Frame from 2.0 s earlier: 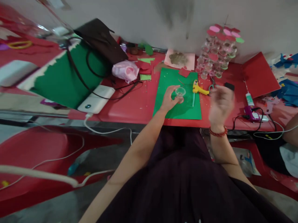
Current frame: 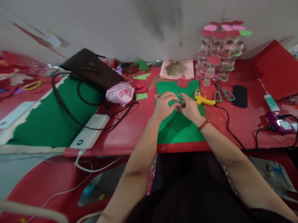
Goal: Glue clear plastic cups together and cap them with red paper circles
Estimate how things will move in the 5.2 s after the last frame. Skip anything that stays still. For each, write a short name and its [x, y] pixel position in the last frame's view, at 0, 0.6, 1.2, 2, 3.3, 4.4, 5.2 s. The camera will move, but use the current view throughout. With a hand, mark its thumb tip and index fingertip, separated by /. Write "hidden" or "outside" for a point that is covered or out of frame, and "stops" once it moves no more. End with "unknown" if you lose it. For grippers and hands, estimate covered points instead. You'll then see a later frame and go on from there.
left hand: [178, 101]/[178, 104] [178, 100]/[177, 103] [176, 101]/[178, 105] [176, 104]/[178, 107] [175, 102]/[174, 104] [164, 97]/[164, 103] [183, 111]/[179, 90]

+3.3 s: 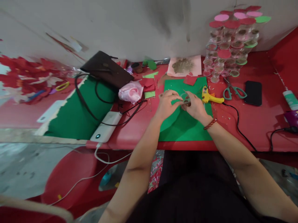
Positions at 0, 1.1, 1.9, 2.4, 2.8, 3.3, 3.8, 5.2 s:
left hand: [182, 100]/[181, 101] [171, 94]/[171, 101] [190, 109]/[186, 87] [188, 107]/[186, 88] [186, 105]/[185, 90] stops
right hand: [183, 105]/[183, 92] [183, 104]/[183, 93] [186, 105]/[183, 92] [186, 104]/[183, 92] [185, 100]/[185, 100] [187, 103]/[185, 106] [192, 95]/[188, 98] [190, 99]/[185, 102]

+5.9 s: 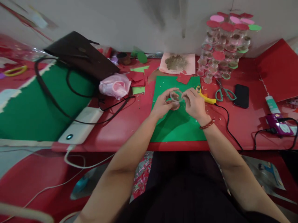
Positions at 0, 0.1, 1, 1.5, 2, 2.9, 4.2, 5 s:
hourglass of joined clear plastic cups: [176, 99] [177, 100] [175, 99] [171, 96] [170, 94] [179, 101] stops
yellow hot glue gun: [205, 98] [205, 98] [205, 98] [200, 96] [200, 94] [195, 85] [203, 91] [206, 88]
left hand: [179, 105]/[179, 91] [180, 106]/[180, 92] [179, 105]/[178, 91] [175, 100]/[172, 86] [174, 97]/[169, 84] [170, 97]/[170, 85] [135, 98]/[137, 99] [188, 80]/[193, 80]
right hand: [184, 96]/[180, 98] [185, 96]/[181, 98] [184, 100]/[179, 103] [204, 96]/[203, 94] [206, 99]/[204, 91] [189, 95]/[190, 92] [193, 98]/[196, 98] [194, 98]/[195, 98]

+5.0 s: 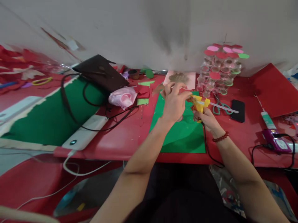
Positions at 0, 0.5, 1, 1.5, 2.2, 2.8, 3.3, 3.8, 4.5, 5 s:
yellow hot glue gun: [199, 104] [200, 103] [200, 103] [201, 103] [206, 101] [201, 104] [193, 110] [193, 110] stops
left hand: [186, 96]/[191, 95] [183, 99]/[187, 102] [185, 100]/[189, 101] [179, 99]/[180, 101] [159, 108]/[163, 105] [181, 114]/[179, 109] [180, 114]/[177, 109] stops
right hand: [191, 111]/[192, 111] [193, 111]/[193, 109] [193, 112]/[194, 112] [193, 110]/[196, 112] [197, 104]/[200, 106] [193, 109]/[193, 112] [188, 115]/[189, 116] [188, 114]/[188, 114] stops

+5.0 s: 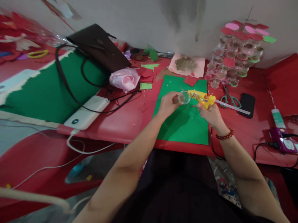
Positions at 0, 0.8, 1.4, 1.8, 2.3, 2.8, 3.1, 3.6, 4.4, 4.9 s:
hourglass of joined clear plastic cups: [182, 98] [181, 97] [179, 96] [179, 95] [177, 94] [176, 94] [176, 93] stops
yellow hot glue gun: [203, 98] [204, 98] [204, 97] [204, 98] [203, 98] [203, 98] [203, 98] [202, 99] [200, 102] [199, 103]
left hand: [183, 102]/[183, 97] [182, 101]/[180, 96] [181, 100]/[179, 96] [181, 99]/[178, 95] [180, 99]/[177, 94] [179, 98]/[177, 94] [178, 98]/[176, 93] [177, 97]/[175, 92] stops
right hand: [195, 103]/[196, 103] [196, 102]/[197, 103] [196, 102]/[196, 102] [196, 102]/[196, 102] [196, 102]/[196, 102] [195, 103]/[196, 104] [195, 104]/[196, 104] [194, 105]/[194, 102] [192, 107]/[193, 102] [190, 109]/[193, 107]

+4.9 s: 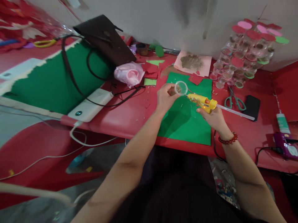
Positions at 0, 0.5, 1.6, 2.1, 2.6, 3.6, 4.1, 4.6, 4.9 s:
hourglass of joined clear plastic cups: [179, 89] [180, 89] [183, 92] [184, 94] [185, 95] stops
left hand: [181, 94]/[179, 88] [182, 95]/[179, 88] [183, 96]/[182, 91] [185, 97]/[183, 93] [186, 99]/[184, 94] stops
right hand: [195, 109]/[197, 107] [194, 109]/[196, 107] [193, 110]/[194, 106] [194, 109]/[195, 107] [194, 108]/[195, 106] [196, 105]/[197, 100] [196, 106]/[197, 101] stops

